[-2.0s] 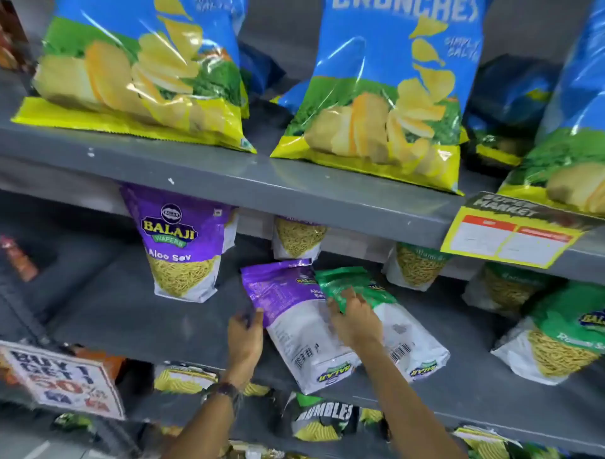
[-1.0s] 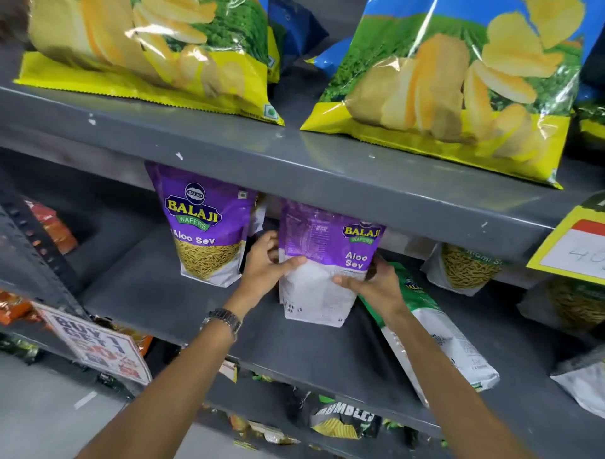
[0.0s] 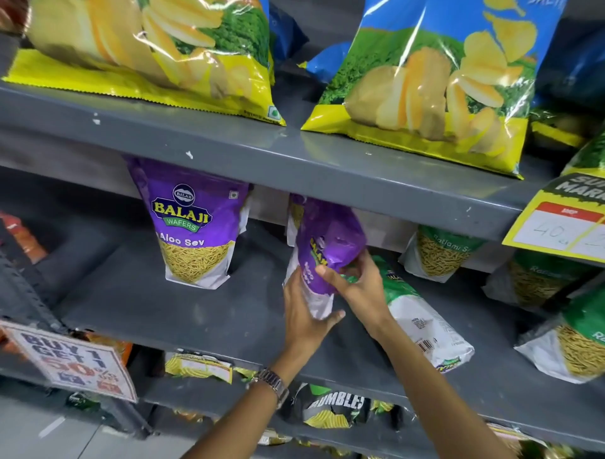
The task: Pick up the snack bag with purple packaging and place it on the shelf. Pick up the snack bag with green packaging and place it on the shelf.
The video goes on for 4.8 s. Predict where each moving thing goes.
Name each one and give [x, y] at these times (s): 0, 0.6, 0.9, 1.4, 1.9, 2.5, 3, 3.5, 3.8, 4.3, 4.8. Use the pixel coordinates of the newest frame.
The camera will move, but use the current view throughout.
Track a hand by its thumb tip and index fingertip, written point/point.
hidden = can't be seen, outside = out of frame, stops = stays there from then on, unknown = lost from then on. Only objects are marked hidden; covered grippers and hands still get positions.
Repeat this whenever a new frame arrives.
purple Balaji Aloo Sev bag: [323, 256] [308, 253] stops
green Balaji Ratlami Sev bag: [416, 317] [416, 317] [416, 317] [416, 317] [416, 317] [461, 345] [512, 309] [522, 311] [548, 317] [509, 307] [498, 302]
left hand: [345, 313]/[304, 266] [283, 273]/[272, 248] [281, 271]/[276, 249] [291, 280]/[276, 251] [377, 325]/[361, 322] [415, 352]/[388, 333] [448, 321]/[440, 293] [490, 377]/[465, 335] [516, 381]/[457, 312] [491, 343]/[448, 304] [431, 312]/[427, 285]
right hand: [316, 270]/[335, 254] [326, 269]/[339, 245] [320, 265]/[340, 248] [324, 270]/[345, 255] [431, 298]/[436, 301] [453, 351]/[441, 343] [481, 338]/[503, 316] [509, 300]/[503, 286] [520, 316]/[535, 305] [530, 311]/[538, 299] [505, 313]/[511, 296]

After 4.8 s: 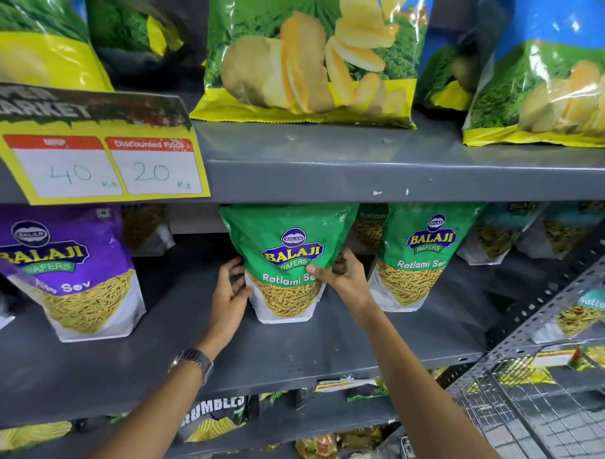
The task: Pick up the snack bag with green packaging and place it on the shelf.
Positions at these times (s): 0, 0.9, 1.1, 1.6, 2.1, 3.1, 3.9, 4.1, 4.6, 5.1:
green Balaji Ratlami Sev bag: [288, 260] [288, 260] [289, 258] [289, 258] [289, 258] [289, 258] [299, 274] [303, 282] [313, 292] [323, 298]
green Balaji Ratlami Sev bag: [423, 252] [423, 252] [423, 252] [419, 255] [429, 264] [457, 279] stops
left hand: [250, 288]/[243, 260] [275, 288]/[255, 263] [267, 304]/[240, 292] [377, 256]/[368, 258] [389, 280]/[390, 290] [287, 340]/[275, 327] [261, 306]/[260, 300] [263, 316]/[263, 306] [268, 333]/[263, 318] [132, 340]/[117, 329]
right hand: [307, 269]/[320, 249] [311, 274]/[322, 257] [360, 253]/[376, 245] [435, 278]/[431, 259] [448, 298]/[444, 276] [406, 359]/[406, 342] [330, 306]/[321, 309] [337, 317]/[325, 320] [345, 326]/[333, 323] [237, 393]/[237, 379]

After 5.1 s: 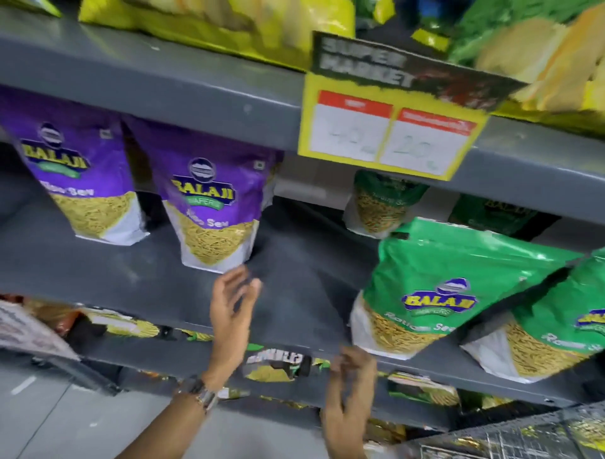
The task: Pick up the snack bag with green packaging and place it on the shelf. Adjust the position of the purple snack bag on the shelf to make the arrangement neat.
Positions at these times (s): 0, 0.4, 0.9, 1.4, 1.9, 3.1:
purple Balaji Aloo Sev bag: [208, 197] [209, 197] [188, 210] [181, 234] stops
purple Balaji Aloo Sev bag: [71, 170] [71, 170] [71, 170] [71, 170] [71, 170] [23, 198]
left hand: [258, 283]/[248, 269] [170, 214]/[176, 209] [160, 227]/[172, 237] [155, 257]/[161, 263] [52, 223]/[43, 210] outside/[17, 235]
right hand: [336, 357]/[342, 345] [257, 245]/[259, 231] [248, 260]/[241, 259] [245, 283]/[241, 285] [145, 331]/[144, 321] [97, 254]/[90, 243]

